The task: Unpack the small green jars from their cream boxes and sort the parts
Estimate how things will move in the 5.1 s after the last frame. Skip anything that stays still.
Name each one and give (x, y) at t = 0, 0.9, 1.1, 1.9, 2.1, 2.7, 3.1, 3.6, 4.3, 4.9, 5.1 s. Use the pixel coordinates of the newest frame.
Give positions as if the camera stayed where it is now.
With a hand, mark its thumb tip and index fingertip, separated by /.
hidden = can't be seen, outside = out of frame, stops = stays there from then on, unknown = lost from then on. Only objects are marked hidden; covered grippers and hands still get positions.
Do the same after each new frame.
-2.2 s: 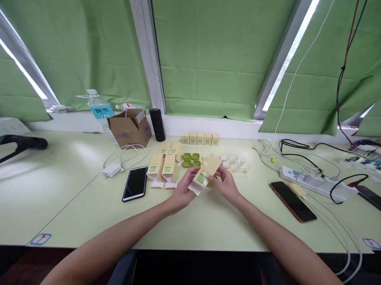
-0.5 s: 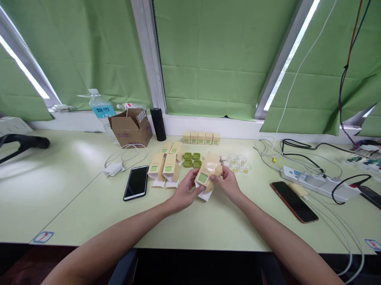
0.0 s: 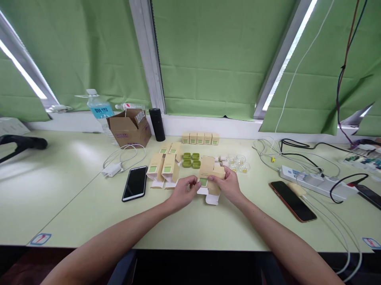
cream box with green label: (211, 175) (195, 164) (214, 149) (226, 146) (226, 146) (229, 145) stops
small green jar body: (211, 180) (211, 180) (211, 180) (211, 180) (211, 180) (211, 180) (211, 180) (210, 180) (207, 180) (200, 172) (201, 176)
clear plastic jar cover: hidden hidden (210, 184) (210, 184) (210, 184) (210, 184) (210, 184) (209, 185) (207, 185) (210, 183) (221, 178)
left hand: (202, 182)/(195, 191) (195, 173)/(196, 172) (196, 174)/(196, 173) (198, 178)/(199, 179) (198, 178)/(199, 178) (198, 177)/(199, 179) (198, 178)/(199, 177) (203, 183)/(204, 171) (205, 176)/(205, 179) (196, 166)/(194, 170) (198, 169)/(195, 173)
right hand: (207, 176)/(213, 172) (212, 172)/(213, 172) (227, 154)/(228, 155) (237, 150)/(236, 148) (238, 151)/(237, 149) (238, 147)/(237, 147) (223, 160)/(222, 159) (210, 184)/(210, 174) (205, 189)/(207, 171) (210, 188)/(210, 171) (220, 182)/(216, 170)

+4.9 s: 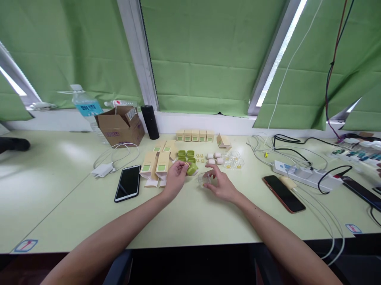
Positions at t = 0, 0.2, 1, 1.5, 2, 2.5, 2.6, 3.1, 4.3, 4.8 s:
clear plastic jar cover: (204, 180) (215, 175) (228, 174) stops
left hand: (190, 164)/(188, 167) (193, 166)/(190, 171) (195, 169)/(191, 174) (190, 172)/(187, 173) (192, 170)/(194, 168) (198, 176)/(200, 168) (199, 176)/(200, 168) (198, 176)/(201, 170) (196, 174)/(198, 177) (201, 179)/(202, 171)
right hand: (205, 185)/(204, 168) (214, 178)/(211, 167) (226, 170)/(221, 162) (196, 181)/(191, 178) (199, 180)/(194, 173) (200, 179)/(196, 172) (200, 179)/(196, 172) (200, 180)/(195, 171) (199, 177)/(195, 171) (201, 176)/(199, 172)

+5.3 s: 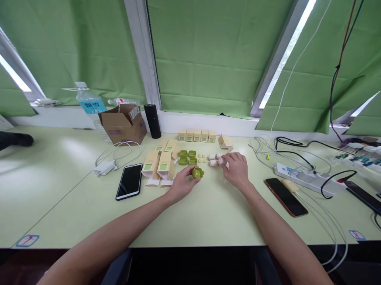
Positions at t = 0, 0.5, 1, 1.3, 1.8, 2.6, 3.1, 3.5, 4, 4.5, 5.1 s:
left hand: (199, 178)/(198, 168) (199, 177)/(198, 167) (199, 178)/(199, 167) (200, 179)/(200, 167) (202, 180)/(198, 163) (196, 174)/(198, 173) (195, 175)/(197, 178) (197, 176)/(198, 175) (200, 179)/(200, 167) (201, 183)/(203, 172) (201, 184)/(203, 176)
right hand: (223, 163)/(221, 159) (222, 171)/(220, 167) (219, 167)/(216, 165) (204, 180)/(199, 175) (203, 179)/(200, 165) (205, 177)/(200, 171) (203, 180)/(199, 172) (202, 180)/(200, 171) (203, 180)/(201, 169) (206, 178)/(202, 177) (207, 176)/(202, 180)

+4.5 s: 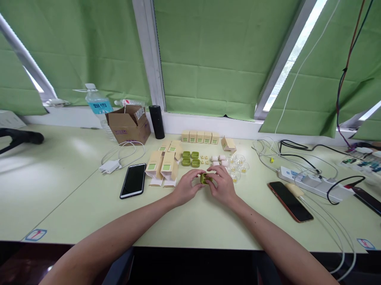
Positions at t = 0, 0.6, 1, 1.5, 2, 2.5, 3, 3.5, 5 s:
small green jar body: (204, 178) (204, 179) (201, 179) (197, 173) stops
tiny yellow plastic clip: hidden hidden (207, 177) (207, 170) stops
left hand: (204, 184)/(206, 173) (203, 186)/(206, 177) (202, 184)/(204, 176) (195, 177)/(197, 170) (194, 174)/(197, 177) stops
right hand: (208, 179)/(205, 178) (210, 178)/(205, 181) (210, 176)/(206, 177) (216, 169)/(212, 171) (211, 166)/(208, 169) (215, 164)/(212, 167) (213, 167)/(211, 170) (217, 188)/(214, 188) (218, 144)/(218, 131)

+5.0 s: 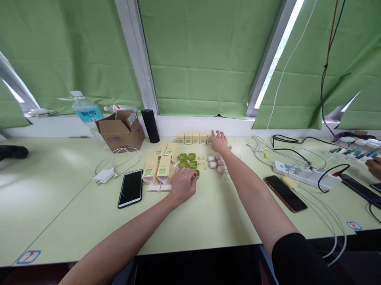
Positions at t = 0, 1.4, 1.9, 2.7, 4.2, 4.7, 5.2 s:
cream box with green label: (211, 139) (203, 189) (203, 190) (199, 185) (200, 184) (199, 184) (198, 181)
left hand: (194, 177)/(196, 179) (191, 187)/(204, 172) (200, 197)/(204, 177) (200, 190)/(202, 177) (197, 189)/(201, 178) (198, 188)/(202, 177) (200, 187)/(197, 176)
right hand: (214, 144)/(213, 131) (212, 191)/(202, 178) (214, 184)/(211, 178) (201, 191)/(204, 171) (209, 183)/(211, 169) (205, 188)/(203, 172) (217, 175)/(213, 166)

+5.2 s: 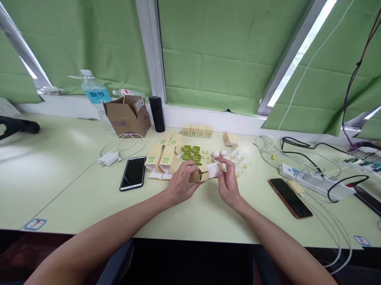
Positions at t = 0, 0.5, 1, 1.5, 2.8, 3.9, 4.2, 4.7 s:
cream box with green label: (201, 173) (200, 174) (201, 176) (194, 164) (205, 170) (209, 165) (208, 167) (212, 163)
small green jar with clear cover: hidden (202, 172) (210, 169) (218, 167) (204, 186) stops
left hand: (201, 181)/(200, 169) (201, 180)/(203, 165) (200, 180)/(208, 170) (191, 169)/(196, 155) (195, 164)/(198, 159) (199, 176)/(197, 162) stops
right hand: (220, 171)/(218, 161) (219, 175)/(208, 174) (207, 178)/(208, 180) (225, 162)/(224, 166) (209, 175)/(208, 166) (208, 172)/(210, 163) (207, 173)/(209, 165) (214, 167)/(212, 163)

